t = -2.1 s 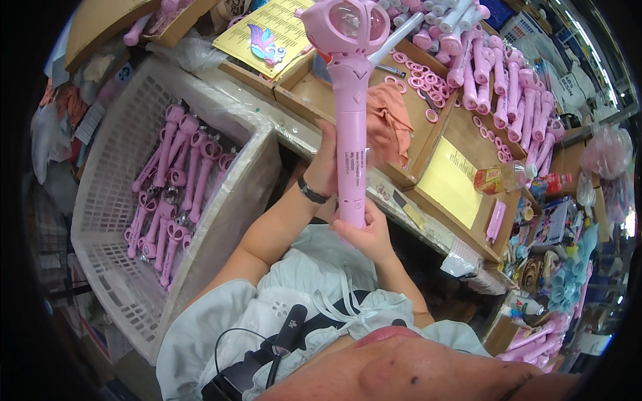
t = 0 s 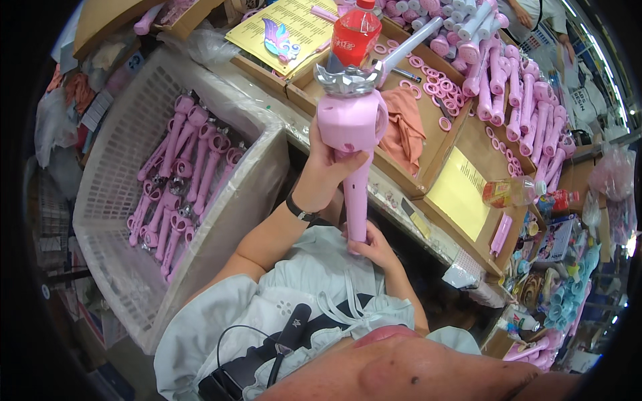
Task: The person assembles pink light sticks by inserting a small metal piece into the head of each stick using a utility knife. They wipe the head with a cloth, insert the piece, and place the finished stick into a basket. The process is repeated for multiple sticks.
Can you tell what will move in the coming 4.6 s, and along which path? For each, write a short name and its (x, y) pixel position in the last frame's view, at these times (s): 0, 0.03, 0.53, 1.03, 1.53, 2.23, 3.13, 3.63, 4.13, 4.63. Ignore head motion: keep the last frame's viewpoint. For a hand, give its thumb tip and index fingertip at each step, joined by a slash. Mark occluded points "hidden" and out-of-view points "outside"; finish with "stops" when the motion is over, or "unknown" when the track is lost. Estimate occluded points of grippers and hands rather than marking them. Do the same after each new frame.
pink light stick with silver crown: (354, 155) (353, 154) (327, 150) (444, 110) (517, 76) (505, 67) hidden hidden hidden hidden
pink light stick with silver crown: hidden hidden hidden hidden hidden (236, 153) (236, 153) (236, 153) (236, 153) (240, 192)
white tube wand with pink end: (408, 47) (408, 47) (408, 47) (408, 47) (408, 47) (380, 19) outside hidden hidden hidden
left hand: (362, 157)/(334, 111) (361, 155)/(332, 109) (311, 113)/(300, 97) (366, 190)/(376, 136) (332, 218)/(342, 197) (330, 217)/(338, 198) (325, 207)/(329, 192) (317, 208)/(322, 196) (202, 219)/(204, 220) (233, 228)/(229, 225)
right hand: (349, 245)/(347, 226) (350, 245)/(348, 226) (390, 247)/(361, 230) (409, 239)/(399, 214) (514, 91)/(514, 100) (378, 83)/(384, 66) outside outside (502, 38)/(499, 26) (444, 136)/(446, 127)

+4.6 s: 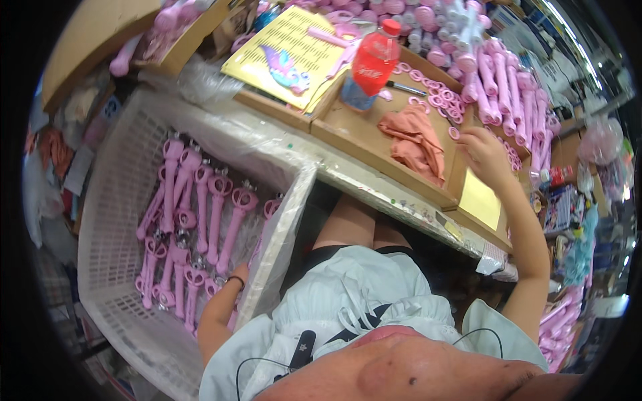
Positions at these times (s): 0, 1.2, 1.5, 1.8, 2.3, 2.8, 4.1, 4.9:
pink light stick with silver crown: (262, 236) (429, 163) (440, 183) (433, 159) (332, 167) (334, 174) (387, 221) (390, 228)
salmon cleaning cloth: (414, 141) (424, 165) (438, 167) (421, 173) (384, 214) (383, 262) (440, 175) (434, 190)
left hand: (251, 269)/(246, 266) (405, 244)/(394, 206) (398, 259)/(424, 242) (352, 200)/(371, 192) (331, 163)/(343, 143) (281, 160)/(323, 124) (399, 207)/(409, 210) (410, 227)/(405, 204)
right hand: (464, 150)/(465, 141) (447, 147)/(436, 139) (489, 155)/(462, 142) (445, 160)/(428, 156) (379, 241)/(389, 211) (396, 257)/(383, 234) (458, 161)/(430, 138) (440, 174)/(428, 154)

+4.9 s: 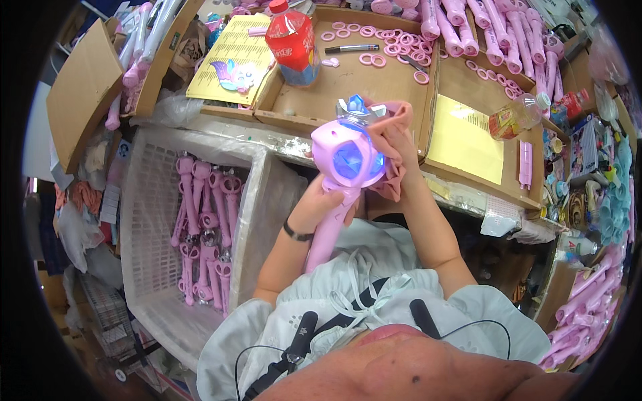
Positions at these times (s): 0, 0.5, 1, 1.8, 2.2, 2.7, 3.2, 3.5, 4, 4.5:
pink light stick with silver crown: (337, 195) (331, 190) (344, 197) (329, 188) (334, 185) (352, 184) (354, 183) (354, 184) (346, 181) (349, 164)
salmon cleaning cloth: (389, 145) (361, 176) (391, 165) (448, 97) (414, 97) stops
small knife with yellow handle: (437, 186) (437, 186) (437, 186) (437, 186) (419, 177) (448, 176) (414, 164) (418, 164) (431, 180) (441, 184)
left hand: (347, 192)/(351, 168) (339, 177)/(338, 158) (331, 186)/(362, 187) (299, 158)/(353, 173) (312, 157)/(353, 163) (349, 167)/(360, 162) (357, 172)/(358, 160) (354, 171)/(360, 163) (364, 186)/(342, 141) (367, 176)/(329, 130)
right hand: (373, 127)/(362, 109) (368, 147)/(363, 130) (393, 137)/(367, 120) (442, 77)/(444, 66) (422, 189)/(427, 176) (435, 187)/(439, 180) (410, 165)/(416, 164) (416, 160)/(421, 159) (437, 183)/(438, 180) (354, 225)/(360, 194)

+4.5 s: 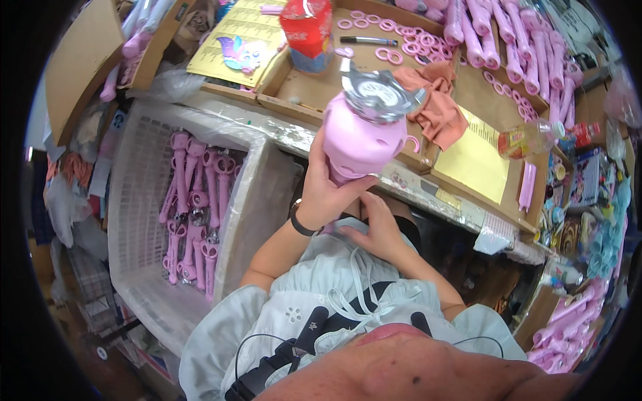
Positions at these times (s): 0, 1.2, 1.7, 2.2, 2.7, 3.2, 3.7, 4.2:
pink light stick with silver crown: (353, 165) (338, 151) (335, 157) (286, 168) (282, 168) (282, 160) stops
left hand: (371, 180)/(336, 126) (305, 134)/(278, 110) (299, 144)/(288, 113) (248, 139)/(292, 98) (256, 137)/(293, 97) (230, 132)/(285, 114) stops
right hand: (348, 226)/(359, 195) (373, 220)/(384, 190) (365, 231)/(374, 195) (403, 211)/(406, 201) (420, 225)/(428, 211) (473, 152)/(471, 145) (467, 121)/(472, 110) (468, 121)/(469, 114)

